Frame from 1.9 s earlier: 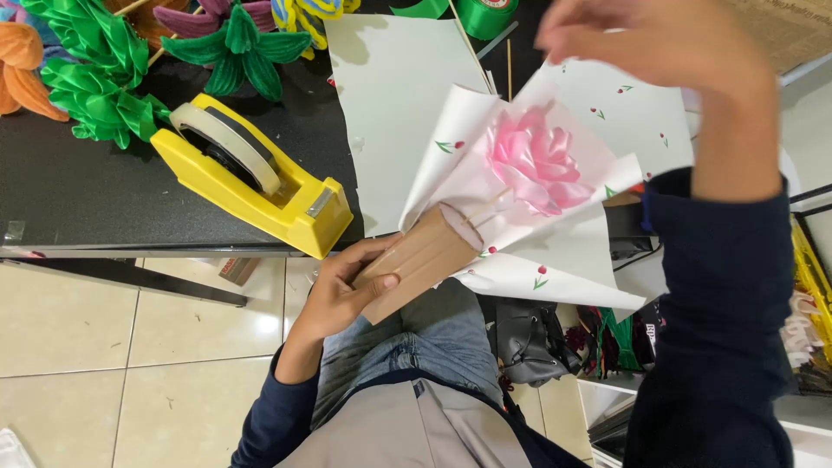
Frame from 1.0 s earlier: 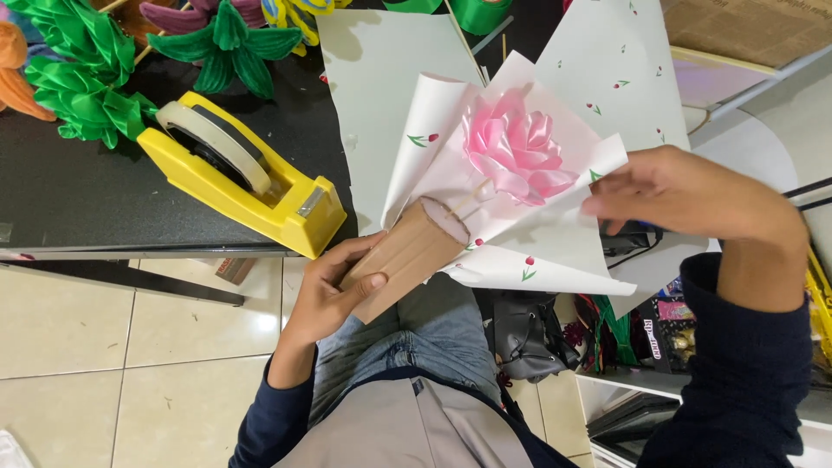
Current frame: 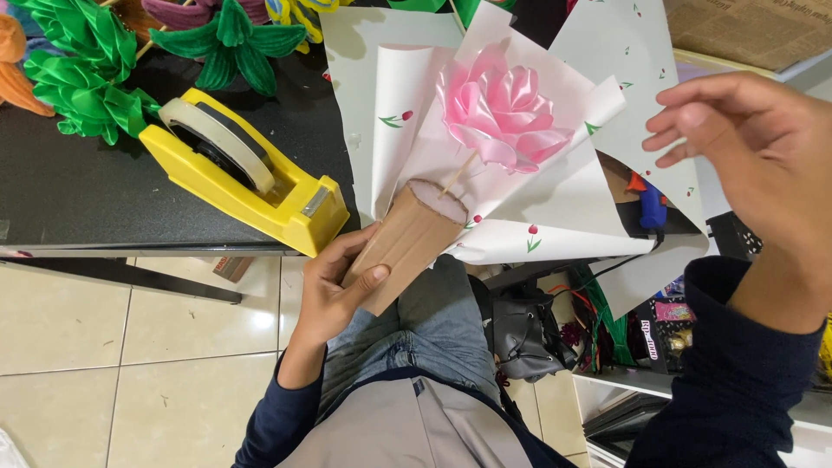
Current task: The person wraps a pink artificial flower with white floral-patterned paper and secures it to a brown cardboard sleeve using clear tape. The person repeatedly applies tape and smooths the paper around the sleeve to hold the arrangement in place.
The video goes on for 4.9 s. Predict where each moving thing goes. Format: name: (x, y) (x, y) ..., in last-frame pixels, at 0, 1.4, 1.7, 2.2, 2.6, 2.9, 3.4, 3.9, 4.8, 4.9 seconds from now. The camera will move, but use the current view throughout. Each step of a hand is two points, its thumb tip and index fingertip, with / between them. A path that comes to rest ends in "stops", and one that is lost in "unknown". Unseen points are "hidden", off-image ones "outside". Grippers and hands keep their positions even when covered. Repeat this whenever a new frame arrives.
pink flower bouquet with floral paper and cardboard sleeve: (474, 169) (472, 166) (469, 157) (471, 154) (492, 161) (495, 164) (487, 158) (478, 165) (482, 158) (483, 157)
left hand: (384, 273)/(376, 228) (387, 272)/(379, 229) (387, 267)/(376, 223) (394, 267)/(382, 220) (414, 268)/(404, 226) (407, 268)/(410, 231) (417, 231)/(419, 216) (411, 214)/(417, 214) (398, 231)/(421, 231) (398, 240)/(420, 228)
right hand: (684, 106)/(660, 99) (623, 136)/(605, 131) (661, 137)/(641, 128) (465, 290)/(481, 232) (414, 258)/(421, 215) (431, 262)/(436, 222) (438, 262)/(442, 224) (436, 265)/(436, 230) (433, 263)/(433, 234) (429, 262)/(427, 232)

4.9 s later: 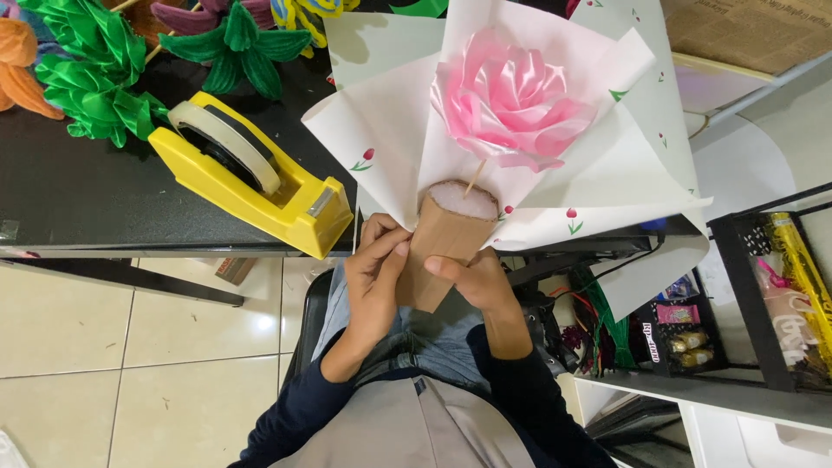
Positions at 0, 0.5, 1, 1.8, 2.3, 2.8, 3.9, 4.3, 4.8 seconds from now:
pink flower bouquet with floral paper and cardboard sleeve: (484, 159) (490, 167) (487, 160) (467, 117) (475, 120) (468, 116) (488, 183) (490, 178) (510, 138)
piece of clear tape: hidden hidden hidden hidden hidden hidden (348, 191) (389, 197) (455, 207)
left hand: (401, 239)/(422, 228) (447, 277)/(426, 228) (439, 261)/(428, 226) (391, 204)/(396, 220) (355, 225)/(359, 227) (398, 222)/(399, 217) (430, 269)/(431, 258) (418, 273)/(425, 256) (435, 239)/(425, 192)
right hand: (431, 262)/(429, 233) (440, 267)/(436, 229) (444, 273)/(448, 220) (288, 186)/(314, 188) (308, 183)/(338, 195) (358, 206)/(384, 210) (356, 190)/(378, 214) (367, 203)/(386, 214) (463, 215)/(493, 242)

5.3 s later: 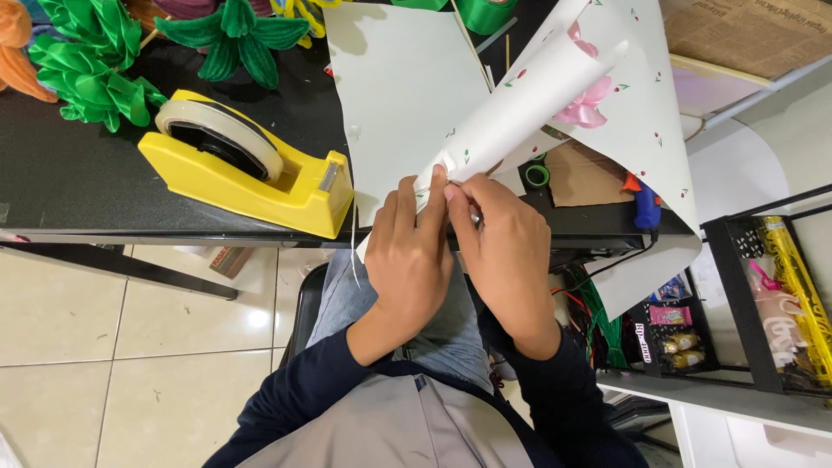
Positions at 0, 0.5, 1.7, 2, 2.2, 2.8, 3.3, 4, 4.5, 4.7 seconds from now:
pink flower bouquet with floral paper and cardboard sleeve: (501, 127) (496, 121) (503, 127) (500, 125) (495, 124) (495, 129) (497, 127) (468, 96) (492, 123) (485, 119)
piece of clear tape: (447, 183) (443, 175) (446, 173) (448, 173) (443, 180) (445, 202) (445, 202) hidden hidden hidden
left hand: (442, 204)/(440, 171) (432, 204)/(438, 172) (433, 211)/(426, 179) (436, 207)/(438, 181) (438, 209)/(441, 185) (437, 216)/(434, 188) (441, 221)/(435, 188) (425, 230)/(388, 174) (434, 228)/(426, 188) (409, 215)/(406, 181)
right hand: (453, 185)/(463, 219) (451, 174)/(459, 210) (455, 175)/(466, 210) (454, 175)/(463, 213) (449, 186)/(464, 219) (456, 203)/(459, 223) (452, 203)/(463, 228) (471, 225)/(524, 198) (433, 205)/(455, 193) (427, 202)/(447, 200)

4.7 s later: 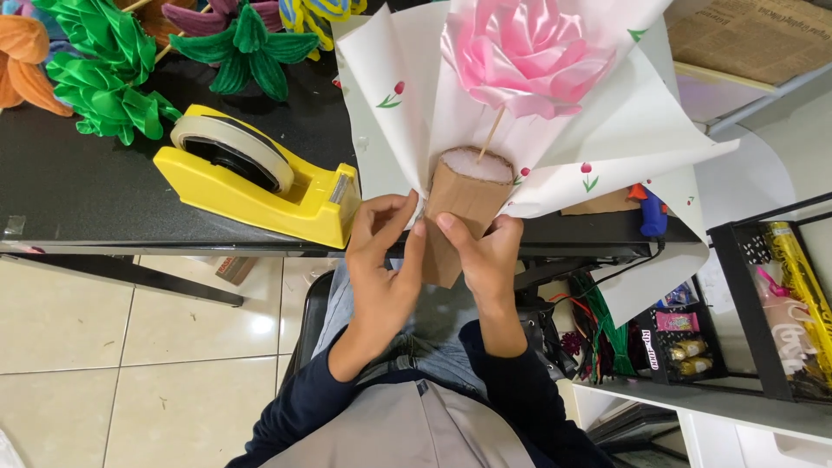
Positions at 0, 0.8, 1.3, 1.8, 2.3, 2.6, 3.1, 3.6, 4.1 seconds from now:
pink flower bouquet with floral paper and cardboard sleeve: (494, 130) (488, 141) (488, 138) (478, 130) (470, 131) (473, 130) (454, 124) (454, 127) (447, 125)
left hand: (419, 224)/(416, 191) (434, 224)/(438, 215) (439, 226)/(447, 208) (425, 213)/(418, 196) (424, 211)/(426, 209) (423, 214)/(418, 202) (425, 219)/(403, 202) (431, 229)/(409, 213) (425, 226)/(408, 216)
right hand: (436, 211)/(456, 209) (435, 227)/(458, 214) (438, 222)/(463, 187) (433, 217)/(443, 201) (429, 218)/(435, 231) (429, 210)/(439, 230) (469, 218)/(487, 202) (471, 221)/(479, 207) (469, 226)/(471, 208)

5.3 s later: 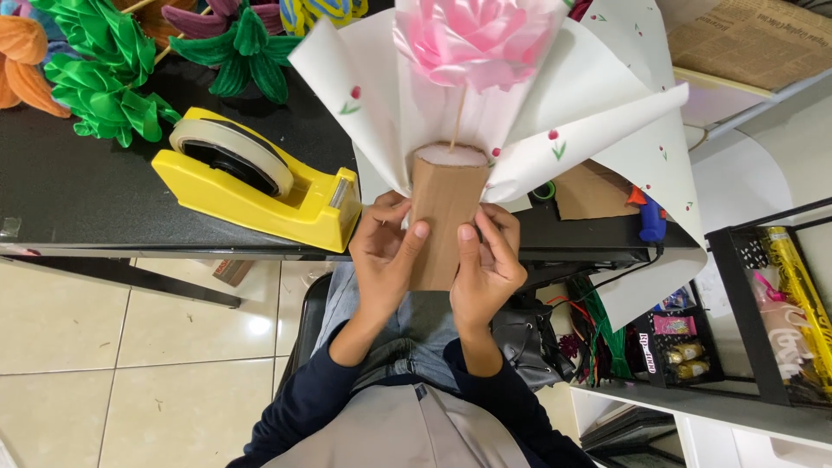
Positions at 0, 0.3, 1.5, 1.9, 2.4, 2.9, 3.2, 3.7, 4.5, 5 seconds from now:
pink flower bouquet with floral paper and cardboard sleeve: (458, 125) (453, 133) (498, 164) (462, 149) (456, 135) (452, 129) (454, 131) (453, 136) (452, 136) (464, 136)
left hand: (424, 223)/(409, 212) (421, 234)/(388, 209) (439, 259)/(417, 232) (424, 249)/(394, 221) (445, 239)/(404, 204) (421, 228)/(407, 203) (420, 223)/(401, 197) (417, 227)/(407, 202) (411, 228)/(411, 190) (406, 222)/(422, 197)
right hand: (462, 228)/(475, 209) (536, 216)/(513, 224) (555, 145)/(555, 104) (687, 47)/(656, 48) (476, 237)/(485, 211) (471, 229)/(480, 209) (467, 231)/(481, 212) (463, 236)/(479, 218) (462, 235)/(473, 216) (475, 234)/(485, 213)

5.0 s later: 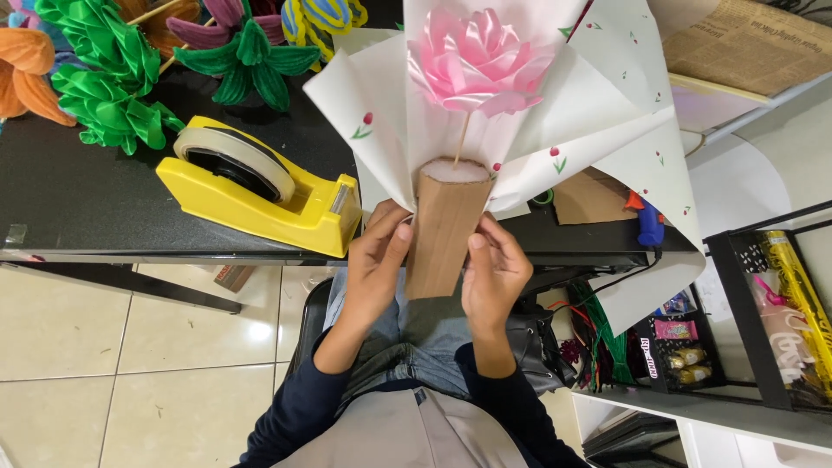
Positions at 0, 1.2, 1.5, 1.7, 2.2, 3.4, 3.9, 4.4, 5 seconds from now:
pink flower bouquet with floral paper and cardboard sleeve: (463, 140) (450, 158) (450, 158) (453, 158) (457, 156) (486, 153) (487, 153) (456, 155) (457, 160)
piece of clear tape: hidden (445, 260) (435, 263) (432, 269) (427, 256) hidden hidden hidden hidden
left hand: (406, 225)/(422, 201) (430, 231)/(417, 215) (419, 230)/(411, 226) (416, 230)/(412, 232) (404, 223)/(421, 216) (434, 260)/(424, 238) (420, 250)/(414, 226) (445, 252)/(429, 212) (395, 234)/(417, 230)
right hand: (474, 237)/(485, 217) (471, 229)/(463, 222) (474, 235)/(469, 228) (478, 242)/(476, 233) (479, 243)/(480, 234) (484, 245)/(488, 239) (479, 252)/(486, 250) (465, 251)/(478, 235) (462, 257)/(476, 239)

